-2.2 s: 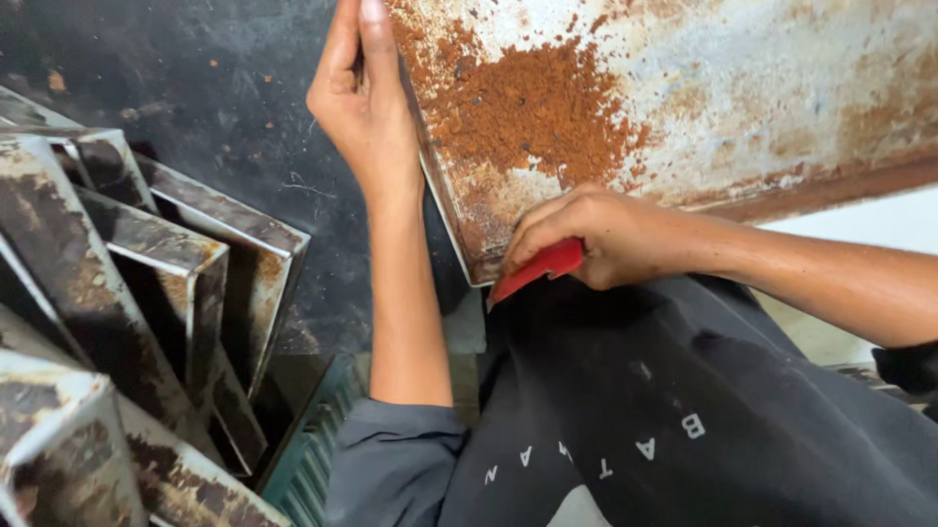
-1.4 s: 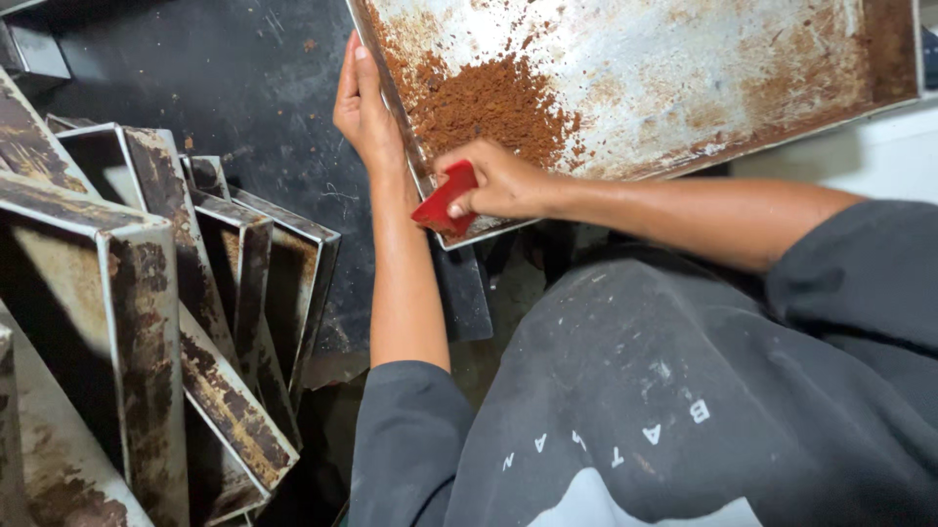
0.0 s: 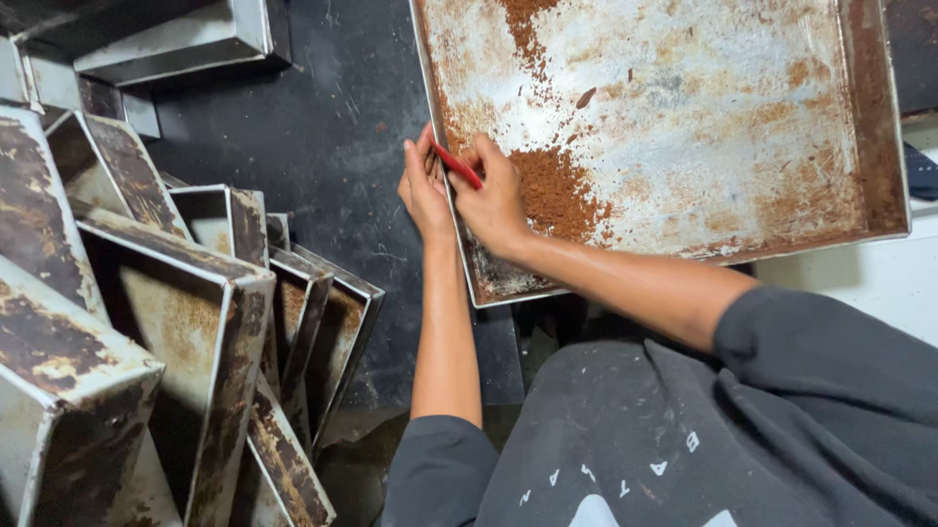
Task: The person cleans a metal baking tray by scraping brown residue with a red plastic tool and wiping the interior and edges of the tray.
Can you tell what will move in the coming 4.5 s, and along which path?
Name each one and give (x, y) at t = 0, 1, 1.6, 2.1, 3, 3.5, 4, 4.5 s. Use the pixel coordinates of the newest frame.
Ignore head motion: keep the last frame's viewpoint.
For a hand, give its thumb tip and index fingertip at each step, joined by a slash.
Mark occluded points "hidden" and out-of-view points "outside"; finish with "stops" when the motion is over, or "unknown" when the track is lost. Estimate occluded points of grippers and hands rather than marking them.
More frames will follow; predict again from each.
large square metal baking tray: (652, 117) (646, 68) (661, 59) (638, 75) (643, 82) (618, 90) (607, 97) (591, 87)
red plastic scraper: (456, 164) (437, 64) outside outside (480, 55) outside outside outside
left hand: (403, 145)/(430, 123) (455, 152)/(431, 106) (459, 172)/(436, 123) (454, 128)/(420, 90) (469, 119)/(436, 76) (477, 136)/(448, 99) (472, 141)/(438, 94) (463, 129)/(427, 86)
right hand: (453, 173)/(466, 171) (424, 66)/(442, 75) (398, 3)/(416, 4) outside (508, 43)/(510, 23) (923, 117)/outside outside outside

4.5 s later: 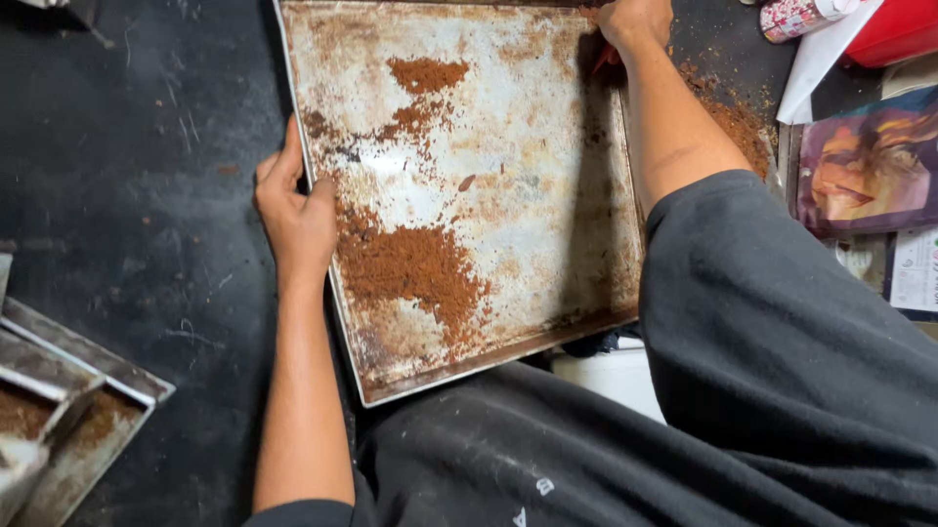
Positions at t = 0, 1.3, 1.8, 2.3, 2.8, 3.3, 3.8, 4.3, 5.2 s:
large square metal baking tray: (469, 183) (489, 172) (507, 170) (497, 166) (521, 171) (521, 168) (528, 163) (530, 164) (493, 172)
red plastic scraper: (605, 53) outside outside outside outside outside outside outside (661, 178)
left hand: (323, 180)/(292, 118) (317, 167)/(292, 104) (325, 176)/(294, 109) (331, 179)/(301, 112) (365, 186)/(338, 114) (371, 193)/(346, 122) (379, 195)/(350, 128) (392, 201)/(358, 136) (351, 186)/(342, 180)
right hand: (615, 12)/(625, 12) outside (578, 3)/(584, 2) (545, 13)/(545, 7) outside outside outside outside (677, 182)/(672, 175)

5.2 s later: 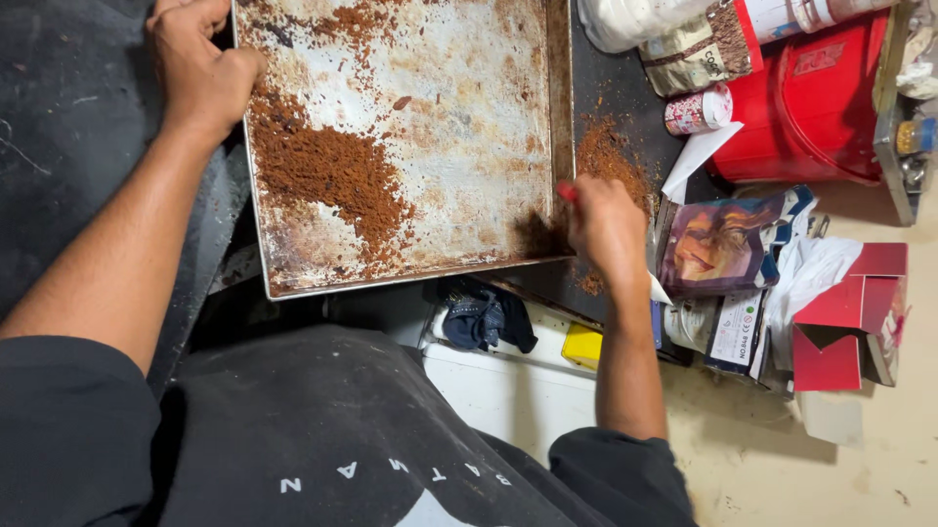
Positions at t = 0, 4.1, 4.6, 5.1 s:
large square metal baking tray: (410, 124) hidden (403, 190) (440, 204)
red plastic scraper: (566, 198) (417, 227) (538, 276) (385, 257)
right hand: (578, 206)/(576, 197) (429, 244)/(437, 234) (525, 285)/(518, 271) (390, 272)/(379, 256)

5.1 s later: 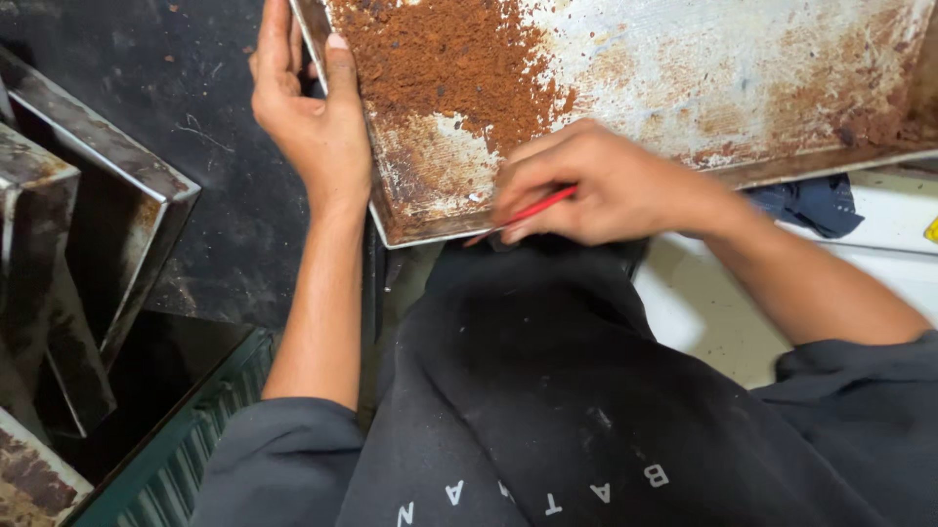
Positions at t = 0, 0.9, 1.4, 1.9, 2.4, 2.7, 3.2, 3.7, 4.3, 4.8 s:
large square metal baking tray: (616, 88) (601, 82) (627, 67) (601, 79) (613, 40) (605, 53) (588, 59) (575, 37) outside outside
red plastic scraper: (531, 211) (642, 154) (396, 223) (488, 177) (512, 148) (754, 103) (762, 133) (723, 152) (873, 106) outside
left hand: (339, 40)/outside (336, 54)/(287, 9) (327, 53)/outside (343, 59)/(294, 7) (355, 12)/(341, 23) outside/(342, 35) (358, 36)/outside (372, 38)/outside (383, 32)/outside (380, 27)/outside
right hand: (538, 229)/(523, 210) (623, 166)/(624, 151) (413, 250)/(402, 235) (497, 209)/(496, 190) (537, 173)/(523, 170) (754, 132)/(727, 140) (762, 172)/(741, 156) (755, 167)/(760, 156) (909, 110)/(891, 86) outside

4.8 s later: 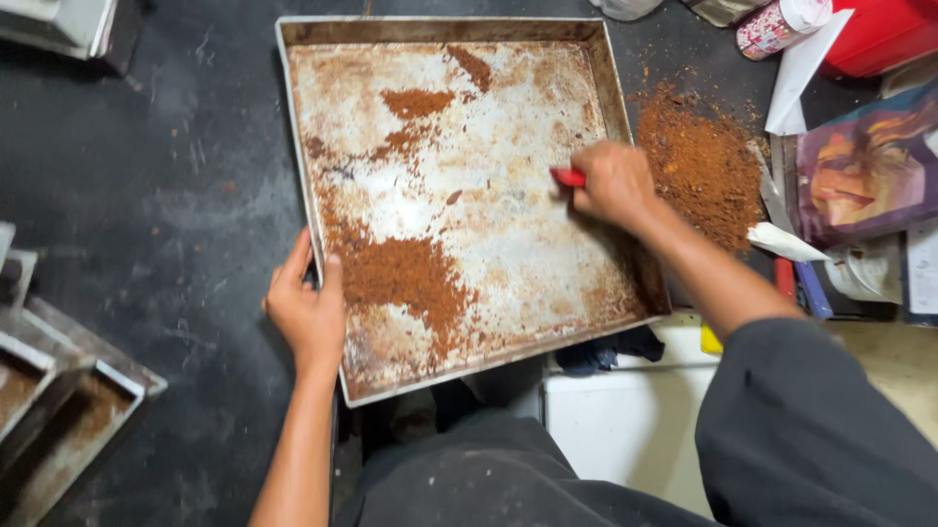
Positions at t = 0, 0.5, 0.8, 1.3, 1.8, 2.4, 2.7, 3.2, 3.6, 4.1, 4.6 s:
large square metal baking tray: (469, 198) (463, 186) (457, 205) (452, 214) (418, 256) (425, 238) (427, 238) (455, 231) (468, 215) (473, 202) (468, 168)
red plastic scraper: (570, 179) (556, 87) (600, 275) (452, 297) (594, 246) (572, 285) (586, 283) (419, 332) (605, 241) (554, 124) (578, 29)
left hand: (333, 260)/(301, 231) (322, 249)/(294, 217) (326, 260)/(301, 229) (325, 260)/(298, 234) (286, 240)/(266, 207) (293, 215)/(288, 225) (296, 232)/(286, 223) (311, 256)/(280, 228) (320, 256)/(294, 223) (308, 244)/(281, 214) (317, 233)/(293, 199)
right hand: (555, 178)/(581, 180) (554, 113)/(578, 112) (604, 284)/(613, 277) (463, 318)/(474, 293) (595, 238)/(595, 223) (562, 288)/(560, 283) (586, 286)/(583, 280) (437, 344)/(434, 332) (587, 247)/(600, 252) (556, 146)/(553, 139) (577, 41)/(580, 26)

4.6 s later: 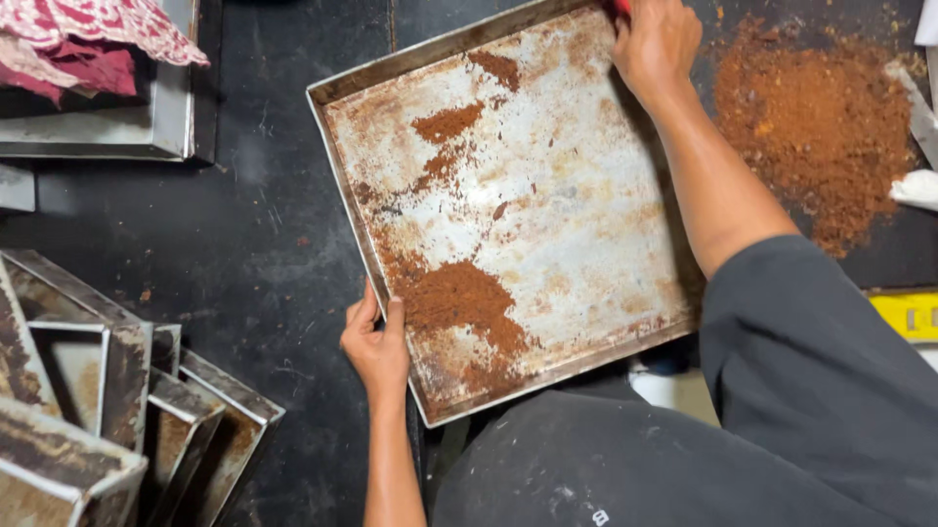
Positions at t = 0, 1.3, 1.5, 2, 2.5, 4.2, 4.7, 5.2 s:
large square metal baking tray: (520, 205) (543, 227) (555, 231) (554, 213) (543, 210) hidden (545, 241) (603, 168)
red plastic scraper: (621, 9) (443, 269) (596, 80) (460, 117) (381, 94) (581, 170) (517, 281) (740, 252)
left hand: (397, 300)/(373, 276) (367, 297)/(388, 278) (430, 279)/(393, 259) (441, 272)/(418, 250) (439, 262)/(414, 238) unknown
right hand: (623, 22)/(623, 4) (476, 249)/(446, 248) (596, 106)/(596, 62) (467, 145)/(457, 124) (392, 105)/(373, 70) (574, 187)/(570, 173) (525, 291)/(513, 268) (730, 261)/(738, 241)

